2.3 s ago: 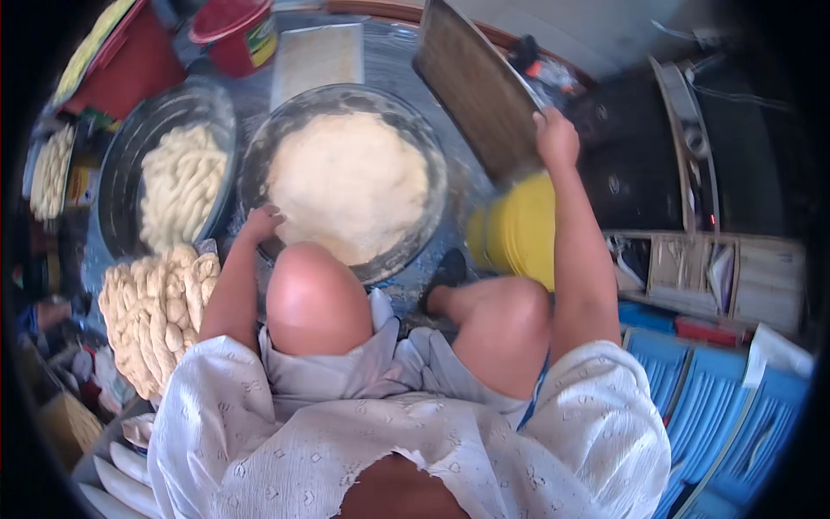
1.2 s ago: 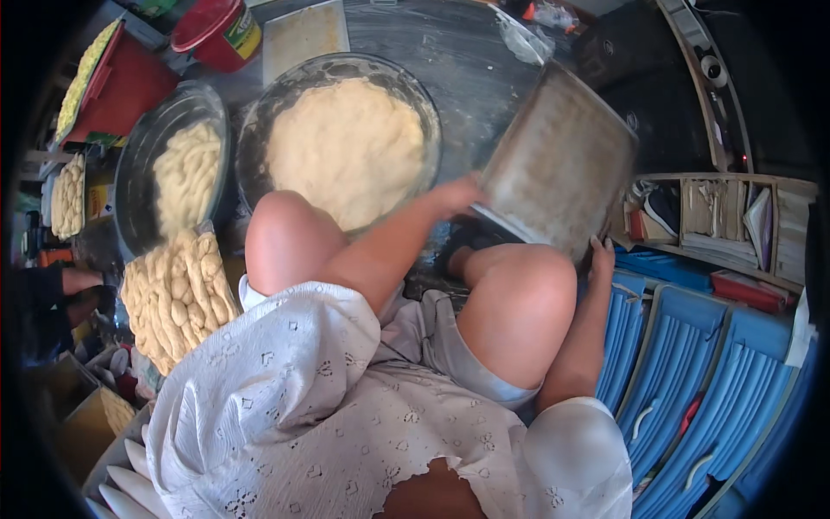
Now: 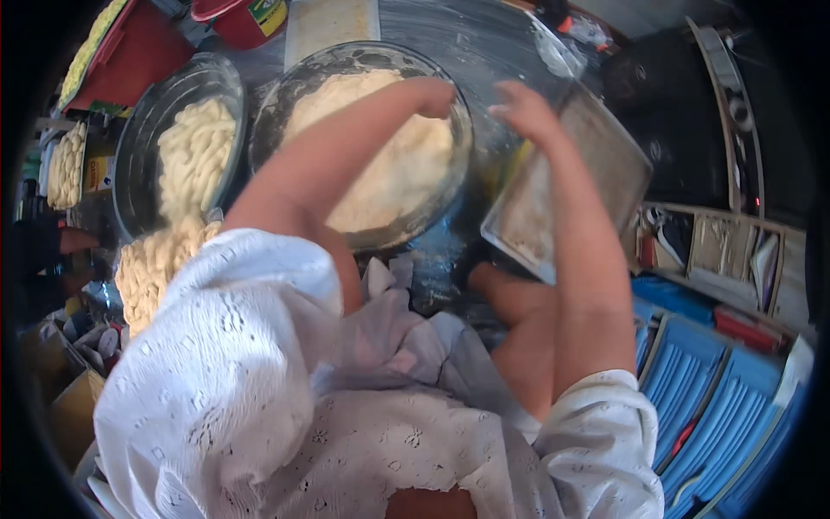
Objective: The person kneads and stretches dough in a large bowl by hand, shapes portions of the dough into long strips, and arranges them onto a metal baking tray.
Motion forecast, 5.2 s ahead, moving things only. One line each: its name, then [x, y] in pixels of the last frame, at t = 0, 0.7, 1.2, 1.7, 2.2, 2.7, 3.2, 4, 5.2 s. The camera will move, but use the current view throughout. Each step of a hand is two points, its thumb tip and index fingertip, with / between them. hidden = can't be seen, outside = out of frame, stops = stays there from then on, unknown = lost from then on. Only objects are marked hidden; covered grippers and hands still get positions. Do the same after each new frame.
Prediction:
large mass of dough: [376, 153] [369, 146] [366, 148] [356, 150] [360, 149] [358, 144] [364, 148] [360, 150] [366, 141]
left hand: [446, 122]/[450, 104] [325, 150]/[324, 137] [352, 144]/[355, 121] [340, 148]/[340, 126] [343, 131]/[338, 126] [334, 131]/[329, 113] [336, 138]/[330, 123] [337, 145]/[343, 124] [360, 138]/[343, 155]
right hand: [490, 111]/[496, 87] [350, 229]/[344, 215] [410, 103]/[422, 84] [391, 99]/[397, 85] [384, 108]/[383, 94] [399, 121]/[398, 114] [387, 128]/[385, 109] [414, 124]/[416, 111] [357, 195]/[352, 179]

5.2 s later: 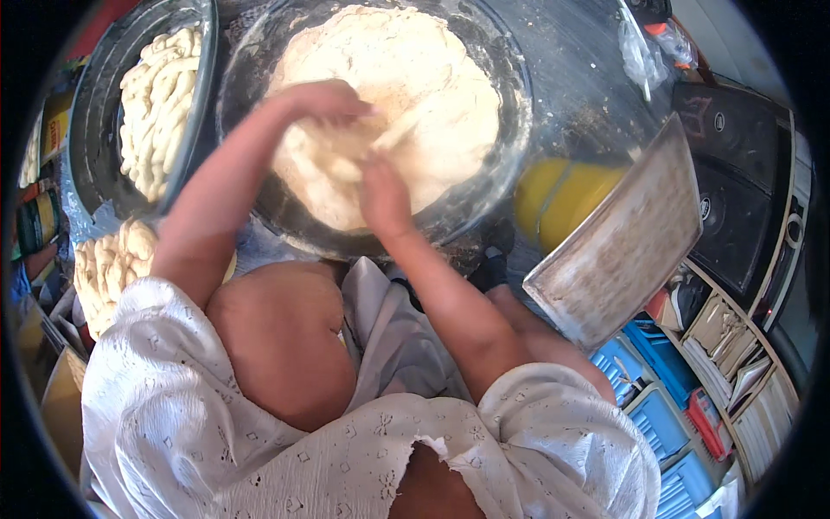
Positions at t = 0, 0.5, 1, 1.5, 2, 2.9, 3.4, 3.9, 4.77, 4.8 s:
left hand: [380, 110]/[351, 123] [352, 127]/[359, 120] [274, 85]/[289, 69] [234, 127]/[268, 90] [341, 108]/[347, 74] [329, 133]/[337, 112] [298, 137]/[301, 128] [336, 130]/[334, 124] [310, 76]/[310, 66] [324, 84]/[326, 69]
right hand: [363, 183]/[359, 162] [390, 138]/[401, 108] [331, 107]/[348, 74] [334, 144]/[335, 131] [354, 142]/[361, 118] [358, 129]/[358, 114] [378, 143]/[378, 132] [370, 108]/[374, 104] [334, 150]/[333, 136] [335, 154]/[332, 138]

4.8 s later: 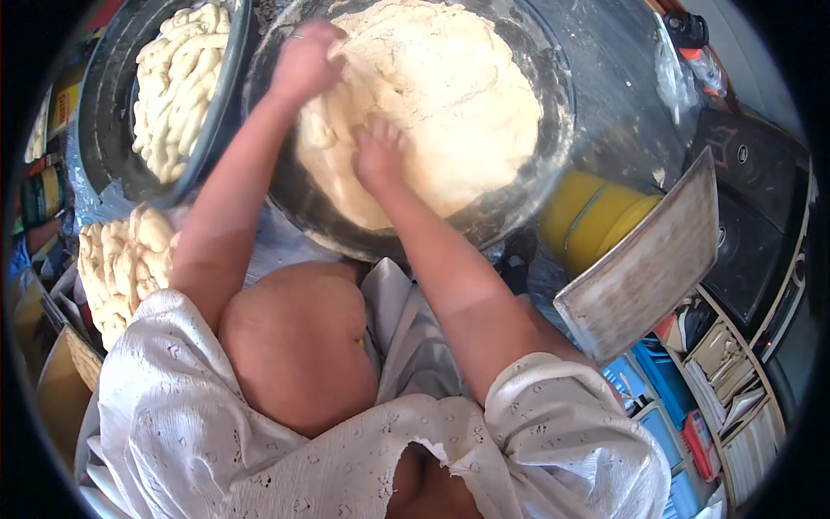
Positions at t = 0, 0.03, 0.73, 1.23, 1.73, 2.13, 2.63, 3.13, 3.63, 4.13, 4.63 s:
left hand: [344, 66]/[343, 55] [358, 76]/[361, 60] [356, 150]/[352, 120] [359, 96]/[365, 79] [401, 145]/[414, 130] [418, 151]/[433, 133] [413, 157]/[429, 136] [414, 178]/[434, 165] [328, 171]/[333, 149] [381, 245]/[418, 210] [318, 203]/[310, 171]
right hand: [362, 145]/[362, 130] [363, 149]/[361, 132] [388, 161]/[383, 147] [495, 118]/[511, 88] [519, 120]/[518, 103] [472, 162]/[489, 148] [501, 124]/[503, 105] [411, 229]/[409, 209] [482, 175]/[498, 150] [400, 239]/[402, 214] [472, 161]/[486, 141]

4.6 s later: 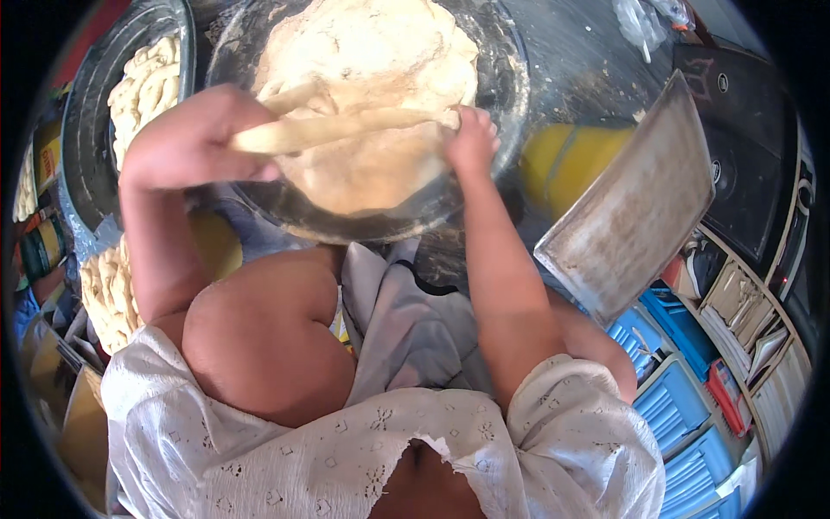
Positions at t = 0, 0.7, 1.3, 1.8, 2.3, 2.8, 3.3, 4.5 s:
large mass of dough: [367, 93] [377, 96] [380, 98] [383, 102] [385, 108] [377, 106] stops
left hand: [269, 181]/[264, 156] [358, 122]/[365, 82] [358, 148]/[376, 110] [365, 110]/[357, 109] [365, 116]/[375, 93] [307, 155]/[315, 140] [340, 141]/[351, 124] [329, 185]/[329, 174]
right hand: [446, 131]/[457, 110] [396, 110]/[395, 93] [361, 157]/[361, 133] [469, 85]/[480, 50] [339, 131]/[352, 119] [401, 138]/[383, 138] [416, 94]/[402, 93] [371, 190]/[372, 160]

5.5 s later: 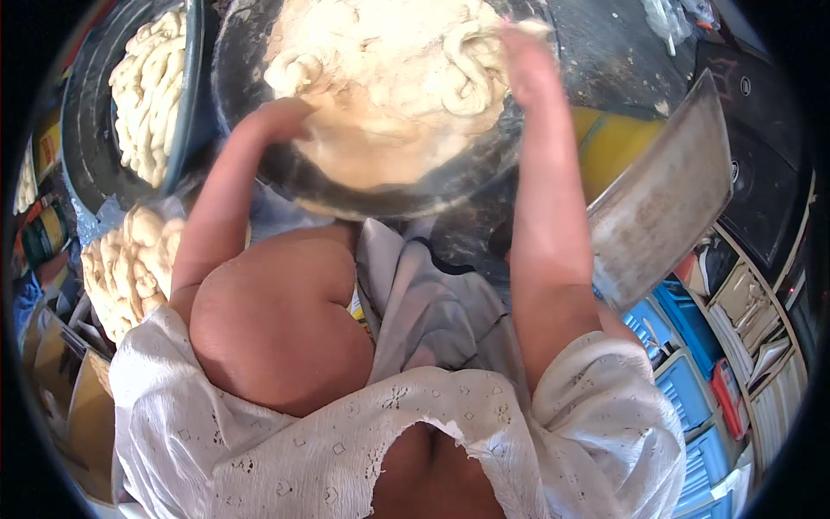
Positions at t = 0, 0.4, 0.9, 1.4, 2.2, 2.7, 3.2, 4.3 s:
left hand: [306, 136]/[314, 115] [378, 144]/[401, 114] [378, 171]/[360, 158] [329, 94]/[330, 79] [318, 83]/[314, 64] [322, 18]/outside [355, 126]/[368, 95] [349, 127]/[357, 94]
right hand: [510, 20]/[507, 21] [397, 147]/[406, 120] [405, 159]/[408, 145] [384, 159]/[383, 142] [348, 147]/[352, 138] [345, 114]/[360, 99] [378, 102]/[390, 106] outside

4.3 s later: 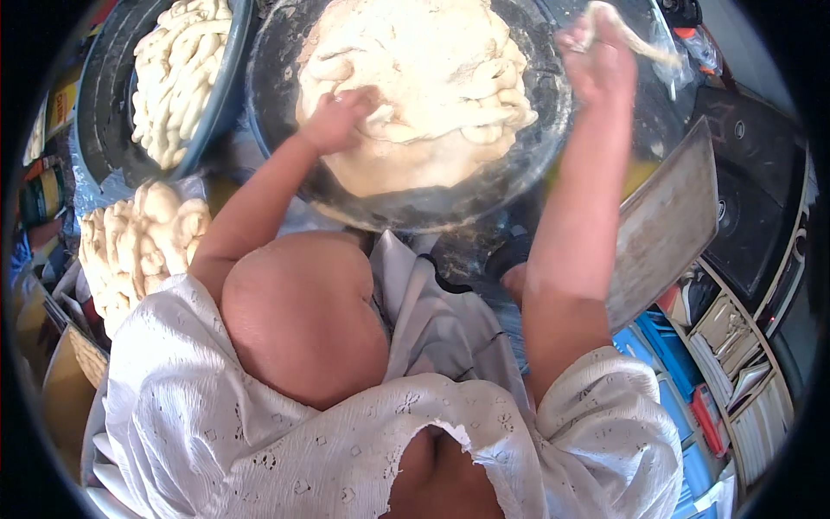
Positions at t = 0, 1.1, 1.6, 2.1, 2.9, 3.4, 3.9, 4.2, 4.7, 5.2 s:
large mass of dough: [415, 86] [406, 90] [403, 90] [406, 91] [407, 97] [415, 97] stops
left hand: [362, 141]/[373, 110] [347, 76]/[353, 67] [332, 49]/[342, 47] [398, 50]/[403, 53] [414, 111]/[405, 109] [374, 96]/[356, 110] [407, 93]/[392, 94] [340, 151]/[337, 115] [360, 73]/[359, 63] [209, 43]/[267, 22]
right hand: [600, 17]/[594, 18] [399, 78]/[409, 64] [365, 119]/[372, 113] [365, 158]/[375, 133] [461, 65]/[443, 47] [388, 111]/[379, 100] [354, 147]/[363, 126] [376, 130]/[376, 121] [417, 32]/[404, 9] [305, 117]/[313, 109]

